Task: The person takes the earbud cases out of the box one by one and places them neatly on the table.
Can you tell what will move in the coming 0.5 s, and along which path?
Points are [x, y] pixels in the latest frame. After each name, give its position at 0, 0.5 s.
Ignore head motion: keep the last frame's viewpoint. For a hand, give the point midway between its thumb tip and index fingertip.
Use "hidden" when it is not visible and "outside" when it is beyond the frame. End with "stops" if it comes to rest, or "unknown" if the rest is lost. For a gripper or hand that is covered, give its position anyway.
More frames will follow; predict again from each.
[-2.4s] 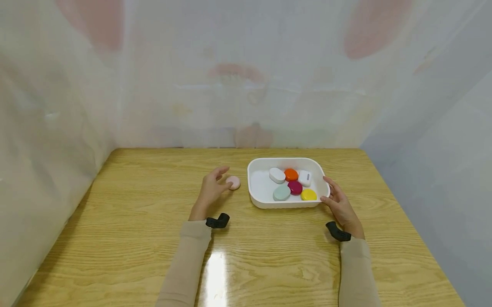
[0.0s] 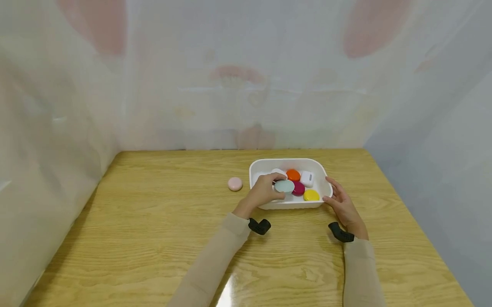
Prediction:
oval mint green earbud case: [284, 186] [250, 179]
left hand: [284, 187] [249, 179]

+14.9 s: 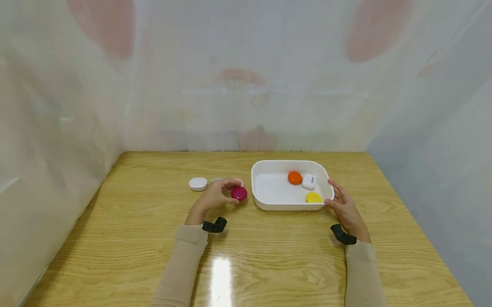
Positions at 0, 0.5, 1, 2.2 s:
left hand: [239, 194] [237, 201] [236, 199] [303, 193]

